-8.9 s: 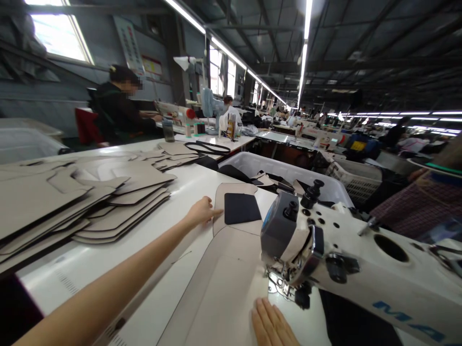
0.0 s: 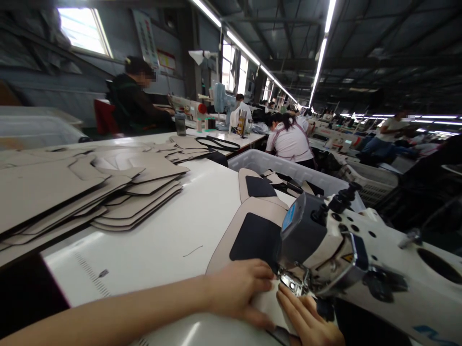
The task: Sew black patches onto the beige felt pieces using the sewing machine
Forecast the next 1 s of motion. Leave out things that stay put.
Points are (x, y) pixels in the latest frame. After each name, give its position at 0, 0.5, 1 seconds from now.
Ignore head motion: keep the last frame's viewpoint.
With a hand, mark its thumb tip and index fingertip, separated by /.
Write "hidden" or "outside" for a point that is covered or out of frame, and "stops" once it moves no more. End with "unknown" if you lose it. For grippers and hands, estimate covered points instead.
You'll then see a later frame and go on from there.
beige felt piece: (249, 252) (252, 249) (264, 236)
black patch: (256, 241) (258, 239) (272, 225)
left hand: (273, 325)/(279, 292) (271, 313)/(286, 303) (270, 274)/(280, 285)
right hand: (296, 322)/(281, 293) (305, 317)/(284, 298) (301, 322)/(280, 306)

